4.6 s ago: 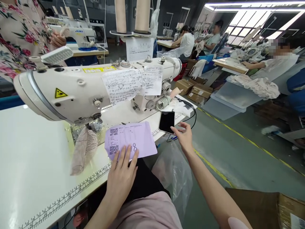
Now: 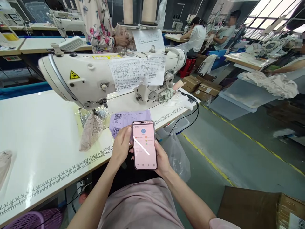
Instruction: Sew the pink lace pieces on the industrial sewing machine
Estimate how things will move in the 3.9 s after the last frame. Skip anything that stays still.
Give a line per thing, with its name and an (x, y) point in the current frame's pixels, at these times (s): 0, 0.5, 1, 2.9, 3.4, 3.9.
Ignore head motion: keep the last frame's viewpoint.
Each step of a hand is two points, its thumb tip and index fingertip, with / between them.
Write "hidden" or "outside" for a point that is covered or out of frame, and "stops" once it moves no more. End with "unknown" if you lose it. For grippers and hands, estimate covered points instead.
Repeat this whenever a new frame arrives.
clear plastic bag: (177, 156) (177, 156) (177, 156) (177, 156) (177, 156) (190, 158)
purple paper ticket with QR codes: (129, 123) (129, 123) (129, 123) hidden (163, 140) (186, 171)
black smartphone: (144, 145) (139, 140) (145, 143) (100, 163) (152, 152) (179, 146)
right hand: (154, 138)/(138, 137) (150, 127)/(130, 130) (153, 135)/(138, 136) (115, 131)/(70, 159) unknown

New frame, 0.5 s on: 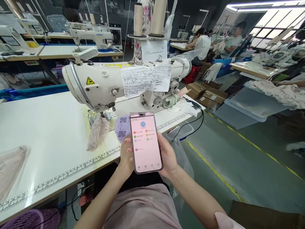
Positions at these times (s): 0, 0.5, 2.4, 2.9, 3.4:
clear plastic bag: (183, 162) (183, 162) (183, 162) (183, 162) (195, 166)
purple paper ticket with QR codes: (125, 127) (125, 127) hidden (177, 147) (204, 182)
black smartphone: (146, 142) (150, 146) (113, 160) (158, 155) (185, 152)
right hand: (157, 131)/(137, 133) (159, 139)/(144, 139) (127, 132)/(87, 155) unknown

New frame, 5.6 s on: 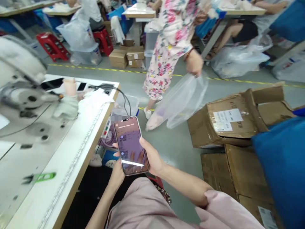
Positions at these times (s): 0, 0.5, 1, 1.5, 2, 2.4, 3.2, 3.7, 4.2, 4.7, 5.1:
black smartphone: (132, 146) outside outside outside outside outside outside outside outside outside outside
left hand: (121, 159)/(125, 155) outside outside outside outside outside outside outside outside outside outside
right hand: (140, 136)/(122, 141) (85, 216)/(74, 226) outside outside outside outside outside outside outside outside outside

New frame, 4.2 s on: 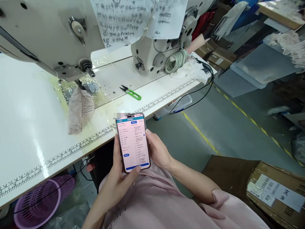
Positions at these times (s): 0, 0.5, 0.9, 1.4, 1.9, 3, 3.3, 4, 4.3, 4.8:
black smartphone: (133, 142) (134, 143) (135, 143) (135, 143) (134, 141) (143, 138) (141, 141) (137, 142) (135, 143) (133, 146)
left hand: (138, 164)/(113, 136) (140, 166)/(116, 136) (141, 165)/(115, 136) (141, 164)/(117, 134) (141, 163)/(114, 131) (148, 160)/(123, 130) (140, 154)/(119, 129) (140, 157)/(120, 131) (138, 160)/(117, 132) (123, 142)/(117, 129)
right hand: (146, 129)/(130, 134) (138, 141)/(131, 135) (133, 146)/(131, 136) (135, 143)/(131, 135) (147, 131)/(131, 135) (158, 128)/(139, 130) (155, 133)/(137, 135) (150, 130)/(133, 134) (146, 132)/(131, 136) (146, 134)/(131, 137)

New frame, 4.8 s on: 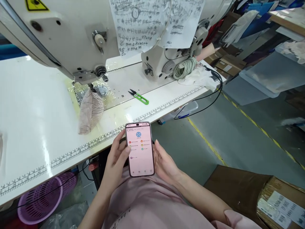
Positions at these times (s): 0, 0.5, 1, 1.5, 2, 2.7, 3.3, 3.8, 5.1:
black smartphone: (140, 149) (139, 151) (148, 139) (147, 138) (147, 138) (145, 138) (147, 139) stops
left hand: (131, 145)/(124, 131) (133, 139)/(128, 133) (144, 164)/(135, 139) (145, 164)/(134, 137) (145, 165)/(133, 137) (144, 163)/(134, 138) (147, 162)/(135, 139) stops
right hand: (154, 138)/(137, 140) (153, 141)/(136, 144) (161, 130)/(146, 134) (159, 130)/(146, 133) (158, 129)/(144, 133) (158, 132)/(145, 134) (159, 132)/(146, 133) (160, 132)/(146, 133) (161, 133)/(148, 135)

